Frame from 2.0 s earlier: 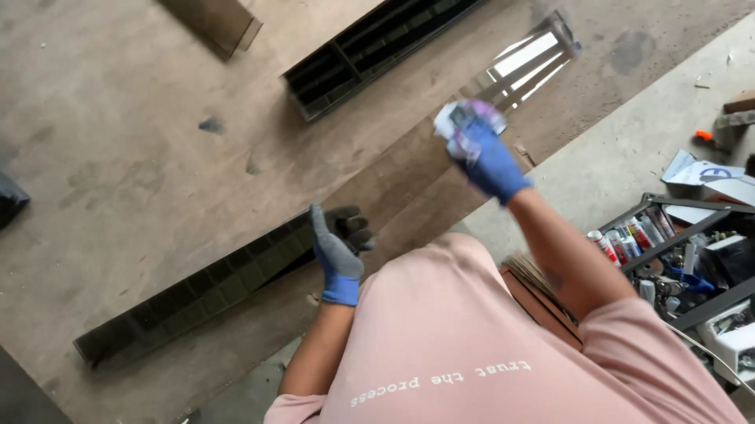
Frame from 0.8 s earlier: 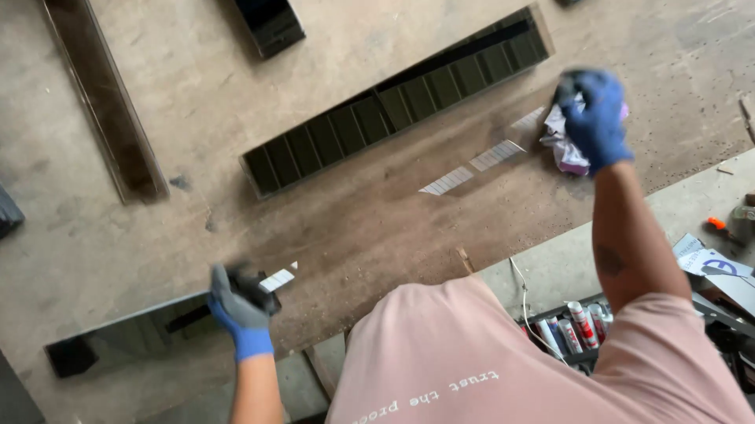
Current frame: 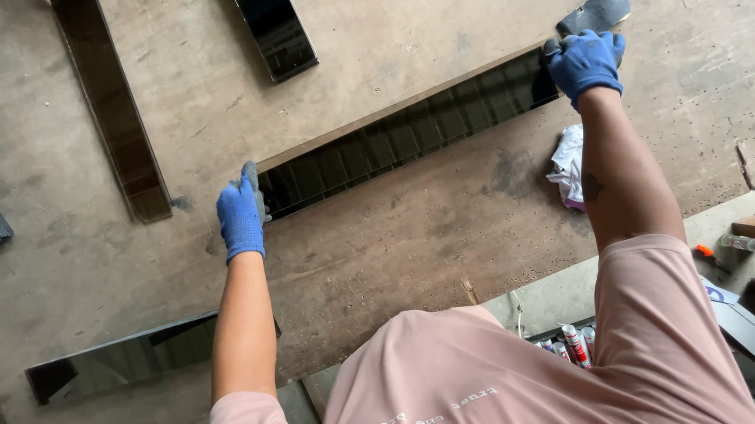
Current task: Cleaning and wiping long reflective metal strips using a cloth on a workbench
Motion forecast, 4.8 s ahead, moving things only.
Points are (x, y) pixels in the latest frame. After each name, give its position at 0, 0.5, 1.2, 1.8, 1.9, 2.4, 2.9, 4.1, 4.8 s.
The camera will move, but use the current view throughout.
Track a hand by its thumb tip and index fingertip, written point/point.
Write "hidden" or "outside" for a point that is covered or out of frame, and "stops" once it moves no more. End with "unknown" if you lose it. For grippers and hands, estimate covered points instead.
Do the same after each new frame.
long tinted reflective strip: (410, 127) (421, 129) (404, 141) (393, 136) (391, 138) (391, 139) (400, 139) (212, 268) (212, 268)
left hand: (247, 167)/(256, 193) (318, 204)/(304, 149) (305, 201)/(290, 154) (219, 172)/(233, 162) (218, 174)/(229, 162) (291, 221)/(269, 172) (281, 227)/(275, 184) outside (29, 388)/(34, 383)
right hand: (549, 37)/(561, 50) (524, 114)/(518, 34) (520, 108)/(506, 36) (526, 35)/(542, 58) (524, 38)/(547, 66) (551, 105)/(555, 32) (554, 117)/(529, 41) (230, 361)/(189, 322) (219, 382)/(167, 335)

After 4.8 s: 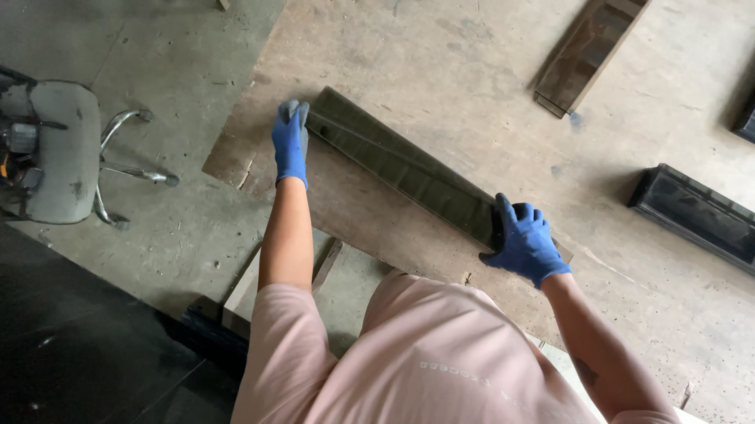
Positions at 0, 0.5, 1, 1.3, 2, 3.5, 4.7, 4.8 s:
white and purple cloth: outside outside outside outside outside (724, 342) (668, 303) (591, 257)
long tinted reflective strip: (432, 179) (436, 187) (586, 294) (675, 352) (747, 364) (666, 323) (733, 329) (728, 317)
left hand: (301, 97)/(294, 95) (251, 100)/(279, 98) (479, 218)/(507, 226) (555, 296)/(581, 286) (663, 323)/(669, 314) (577, 220)/(592, 256) (655, 231)/(637, 259) (640, 206)/(631, 232)
right hand: (485, 264)/(502, 194) (524, 281)/(534, 201) (657, 355)/(679, 300) (684, 397)/(704, 339) outside (707, 334)/(734, 332) (637, 299)/(672, 288) (576, 275)/(596, 248)

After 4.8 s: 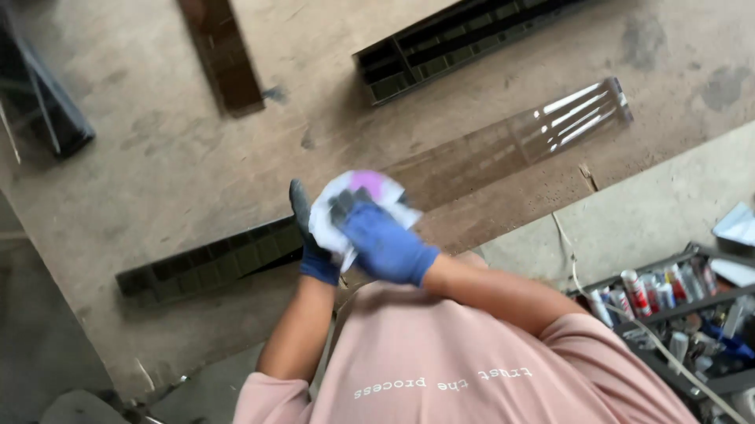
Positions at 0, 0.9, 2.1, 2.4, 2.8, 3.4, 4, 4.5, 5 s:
white and purple cloth: (360, 210) (341, 251) (418, 184) (576, 112) (546, 127) (349, 231) (406, 228) (422, 207) (382, 239)
long tinted reflective strip: (466, 163) (443, 177) (472, 171) (469, 172) (469, 168) (477, 163) (468, 177) (496, 160) (512, 148)
left hand: (299, 174)/(349, 171) (274, 212)/(328, 179) (327, 204)/(356, 193) (326, 214)/(351, 200) (318, 210)/(352, 203) (289, 216)/(325, 196) (324, 212)/(371, 202) (376, 278)/(360, 215) (385, 237)/(392, 213)
right hand: (361, 237)/(350, 204) (337, 298)/(320, 257) (402, 211)/(408, 169) (542, 115)/(547, 96) (519, 144)/(540, 109) (341, 275)/(328, 247) (393, 272)/(379, 230) (437, 213)/(429, 206) (376, 254)/(372, 221)

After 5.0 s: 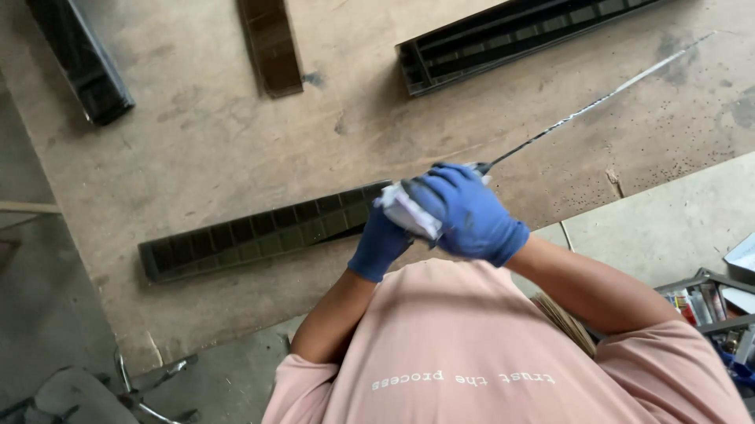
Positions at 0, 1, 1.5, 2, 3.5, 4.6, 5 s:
white and purple cloth: (419, 207) (654, 91) (695, 88) (507, 150) (574, 127) (596, 120) (608, 110)
long tinted reflective strip: (554, 126) (528, 156) (510, 171) (511, 157) (509, 154) (504, 161) (508, 149)
left hand: (414, 214)/(423, 191) (392, 230)/(381, 224) (373, 226)/(384, 232) (355, 181)/(384, 185) (351, 177)/(391, 173) (361, 175)/(380, 172) (360, 170)/(385, 174)
right hand: (414, 221)/(412, 188) (647, 99)/(669, 62) (690, 63)/(710, 57) (507, 149)/(507, 131) (544, 133)/(541, 119) (597, 105)/(619, 76) (582, 103)/(617, 75)

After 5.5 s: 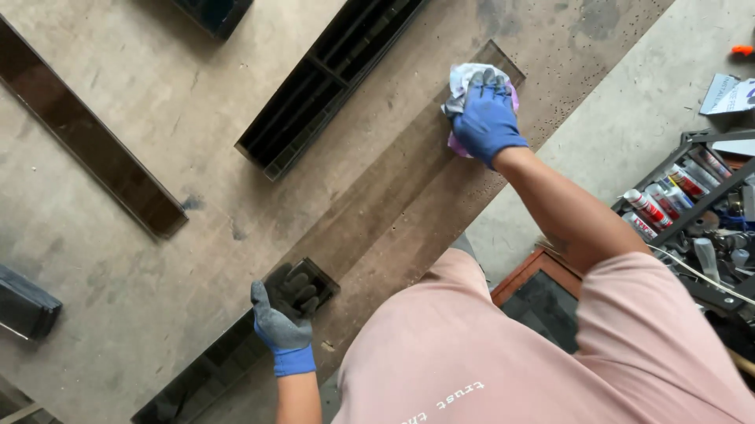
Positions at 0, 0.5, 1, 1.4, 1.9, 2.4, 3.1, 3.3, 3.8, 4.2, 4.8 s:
white and purple cloth: (479, 101) (477, 112) (417, 162) (338, 289) outside (600, 16) stops
long tinted reflective strip: (394, 184) (394, 193) (393, 192) (391, 197) (395, 189) (409, 179) (378, 15) (377, 21) (376, 21) (380, 18) (383, 29)
left hand: (257, 286)/(287, 269) (257, 288)/(287, 273) (250, 291)/(275, 275) (256, 308)/(289, 292) (260, 301)/(282, 282) (284, 288)/(268, 281) (231, 105)/(253, 119) (234, 117)/(251, 130) (322, 138)/(289, 80) (317, 132)/(306, 89) (230, 171)/(227, 155)
right hand: (466, 108)/(488, 65) (438, 154)/(463, 96) (397, 196)/(394, 183) (320, 362)/(305, 349) outside (509, 3)/(518, 3) outside outside outside outside outside

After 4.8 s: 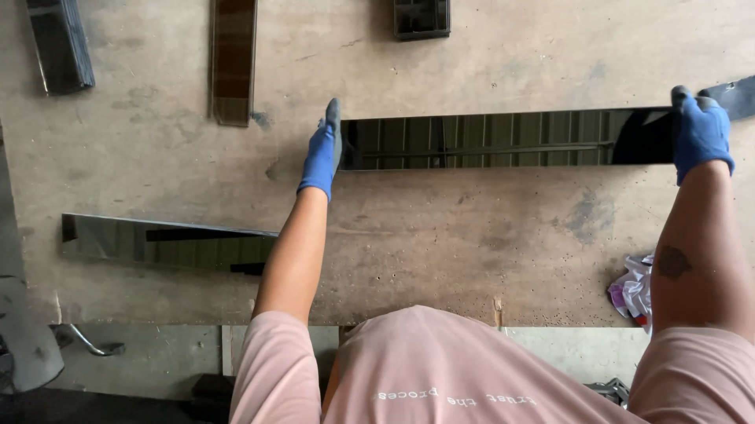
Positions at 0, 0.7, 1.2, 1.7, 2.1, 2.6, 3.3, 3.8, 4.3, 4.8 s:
white and purple cloth: (634, 291) (634, 291) (634, 291) (634, 291) (634, 291) (634, 291) (634, 291) (634, 291) (634, 291) (670, 282)
long tinted reflective strip: (513, 139) (495, 140) (509, 138) (507, 136) (498, 133) stops
long tinted reflective strip: (179, 245) (179, 245) (179, 245) (179, 245) (179, 245) (182, 248) (193, 248) (199, 278) (332, 316) (466, 281)
left hand: (316, 127)/(324, 111) (318, 113)/(331, 108) (343, 108)/(336, 106) (341, 111)/(333, 108) (222, 165)/(226, 149) (47, 215)/(41, 212) (61, 234)/(54, 224) (3, 270)/(41, 252) (128, 342)/(162, 293) (288, 365)/(332, 313)
right hand: (676, 85)/(678, 110) (682, 122)/(669, 108) (650, 175)/(674, 85) (658, 168)/(668, 95) (634, 185)/(652, 160) (249, 273)/(297, 268) (269, 271)/(269, 266) (311, 330)/(284, 311) (558, 343)/(534, 287) (634, 282)/(682, 258)

